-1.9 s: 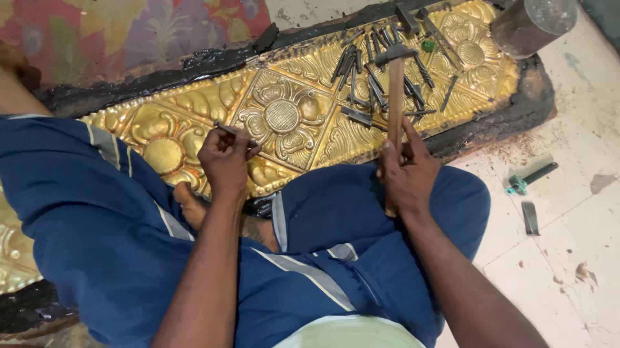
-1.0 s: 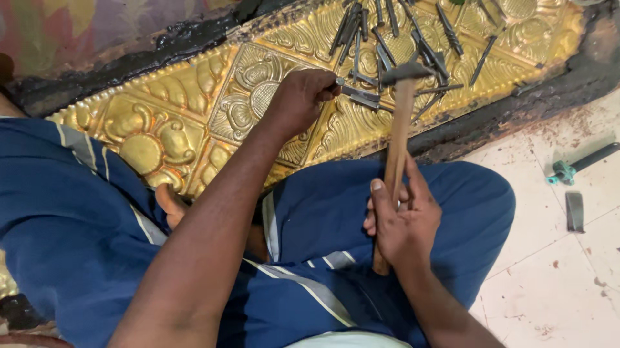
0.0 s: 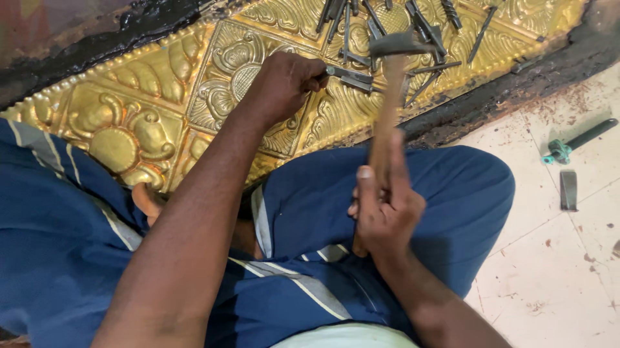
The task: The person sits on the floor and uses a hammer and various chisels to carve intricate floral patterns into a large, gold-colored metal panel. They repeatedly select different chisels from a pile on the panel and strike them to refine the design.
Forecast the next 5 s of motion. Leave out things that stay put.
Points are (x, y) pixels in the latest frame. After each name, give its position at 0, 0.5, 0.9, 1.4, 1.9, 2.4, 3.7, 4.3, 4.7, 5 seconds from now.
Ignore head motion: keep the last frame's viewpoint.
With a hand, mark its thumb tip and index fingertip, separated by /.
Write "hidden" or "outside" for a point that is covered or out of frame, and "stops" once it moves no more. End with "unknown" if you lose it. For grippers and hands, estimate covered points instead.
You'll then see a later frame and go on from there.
wooden-handled hammer: (383, 135) (377, 134) (361, 140) (362, 137) (368, 135) (374, 133) (371, 133) (385, 124) (368, 129) (379, 124)
slim steel chisel: (324, 73) (326, 72) (324, 66) (324, 68) (323, 68) (322, 66) (325, 63) (323, 61) stops
left hand: (317, 76)/(319, 79) (317, 75)/(320, 77) (316, 74)/(322, 73) (317, 74)/(321, 71) (317, 75)/(320, 68) (316, 74)/(321, 63) (321, 68)/(324, 65) (316, 69)/(319, 63) (314, 70)/(322, 58) (316, 67)/(316, 61)
right hand: (366, 167)/(398, 128) (364, 167)/(394, 128) (353, 171)/(375, 132) (355, 169)/(380, 130) (359, 166)/(386, 128) (364, 164)/(394, 125) (365, 164)/(386, 130) (376, 162)/(401, 127) (364, 162)/(384, 129) (372, 159)/(397, 124)

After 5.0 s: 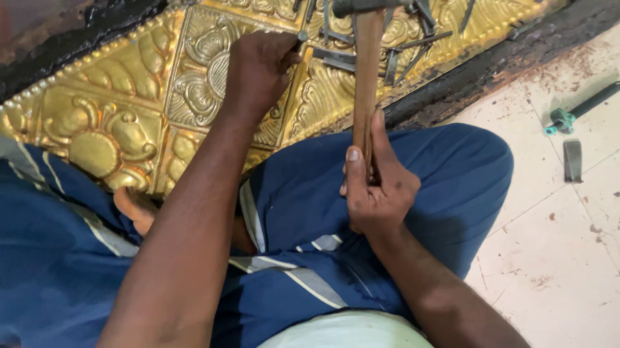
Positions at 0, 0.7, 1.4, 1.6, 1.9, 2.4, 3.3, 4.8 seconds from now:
wooden-handled hammer: (364, 108) (306, 188) (306, 190) (306, 190) (306, 190) (306, 190) (306, 190) (526, 138)
slim steel chisel: (298, 41) outside (61, 78) (118, 93) (309, 73) (279, 86) hidden hidden
thick flat steel chisel: (334, 58) (334, 58) (334, 58) (334, 58) (334, 58) (342, 67) (296, 161) (305, 27)
left hand: (292, 52)/(292, 45) (7, 94)/(6, 93) (76, 77)/(75, 71) (135, 85)/(136, 76) (318, 85)/(298, 86) (284, 93)/(284, 78) (303, 164)/(306, 153) (292, 37)/(294, 42)
right hand: (355, 145)/(378, 107) (296, 199)/(286, 169) (355, 176)/(357, 148) (397, 148)/(400, 111) (389, 102)/(390, 78) (360, 89)/(354, 60) (322, 183)/(328, 153) (453, 152)/(450, 129)

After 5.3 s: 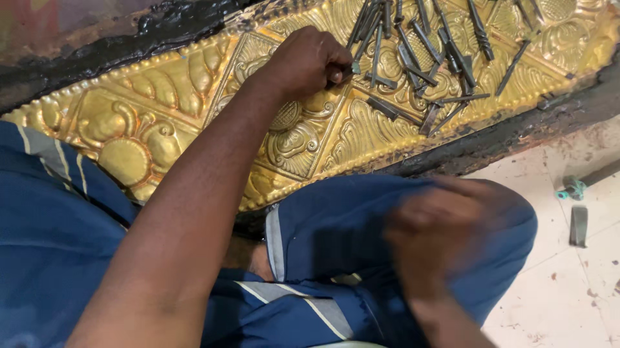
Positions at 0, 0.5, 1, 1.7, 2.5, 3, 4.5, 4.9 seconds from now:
wooden-handled hammer: (484, 193) (416, 162) (382, 150) (459, 151) (467, 150) (392, 154) (504, 203) (441, 169)
thick flat steel chisel: (349, 70) (350, 73) (348, 72) (349, 68) (350, 72) (287, 19) (348, 63) (345, 65)
left hand: (331, 71)/(333, 77) (330, 73)/(334, 78) (337, 71)/(340, 76) (329, 69)/(337, 70) (327, 74)/(333, 78) (292, 15)/(292, 10) (336, 70)/(345, 68) (331, 72)/(340, 75)
right hand: (408, 183)/(404, 178) (395, 174)/(389, 179) (376, 193)/(371, 198) (427, 196)/(416, 191) (409, 197)/(403, 190) (381, 191)/(373, 184) (437, 173)/(437, 163) (433, 192)/(427, 183)

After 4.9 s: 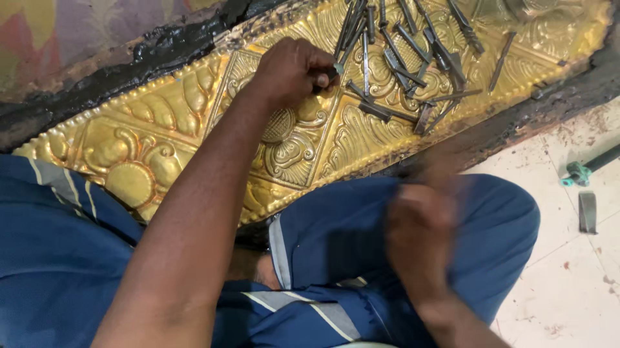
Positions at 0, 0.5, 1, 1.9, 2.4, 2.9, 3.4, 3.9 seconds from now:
wooden-handled hammer: (441, 164) (393, 160) (406, 168) (435, 147) (368, 172) (557, 197) (447, 183) (403, 166)
thick flat steel chisel: (332, 71) (326, 59) (332, 74) (335, 91) (337, 99) (335, 79) (339, 90) (325, 51)
left hand: (324, 78)/(333, 80) (324, 63)/(336, 58) (333, 85)/(332, 81) (330, 94)/(339, 93) (327, 95)/(337, 98) (330, 86)/(334, 90) (325, 93)/(329, 100) (325, 51)/(330, 52)
right hand: (430, 188)/(425, 179) (386, 201)/(390, 175) (405, 221)/(399, 213) (399, 201)/(395, 195) (367, 210)/(362, 212) (505, 210)/(476, 198) (401, 197)/(393, 202) (377, 202)/(369, 210)

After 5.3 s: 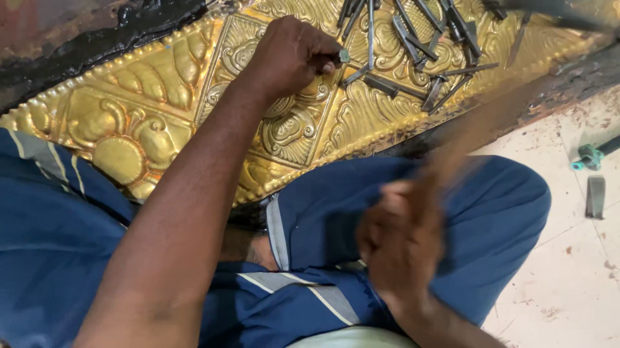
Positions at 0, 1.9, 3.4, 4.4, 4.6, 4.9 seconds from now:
wooden-handled hammer: (465, 140) (402, 133) (303, 195) stops
thick flat steel chisel: (338, 58) hidden (185, 84) stops
bunch of steel chisels: (417, 31) (417, 31) (419, 1) outside (436, 4) (436, 4)
left hand: (331, 65)/(336, 52) outside (182, 78)/(188, 82) stops
right hand: (381, 189)/(376, 188) (376, 183)/(367, 193) (432, 12)/(434, 4) (421, 29)/(432, 10) (451, 39)/(462, 21) (346, 188)/(345, 172)

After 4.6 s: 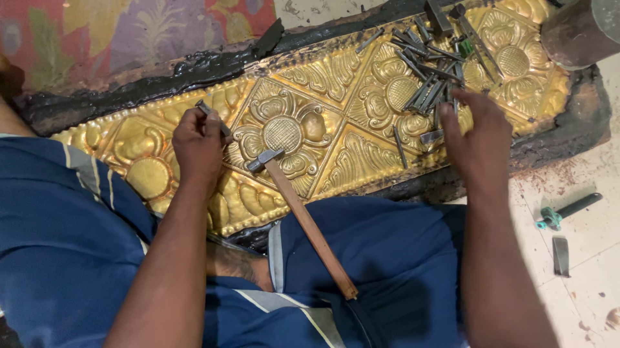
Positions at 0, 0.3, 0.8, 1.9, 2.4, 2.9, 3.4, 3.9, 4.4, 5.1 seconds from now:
thick flat steel chisel: (214, 120) (213, 120) (222, 130) (230, 128) (228, 129) (232, 131) (229, 130) (231, 129) (210, 122) (222, 121)
left hand: (215, 110)/(217, 117) (217, 113)/(217, 119) (221, 138)/(220, 123) (222, 142)/(221, 113) (225, 135)/(224, 127) (222, 142)/(226, 133) (228, 150)/(226, 133) (226, 140)/(225, 130) (216, 132)/(211, 126) (222, 132)/(216, 124)
right hand: (441, 105)/(451, 91) (347, 220)/(346, 206) (340, 205)/(339, 196) (342, 205)/(342, 195) (335, 203)/(346, 193) (338, 205)/(348, 198) (336, 205)/(347, 200) (335, 204)/(343, 198) (336, 200)/(346, 192) (331, 192)/(336, 186)

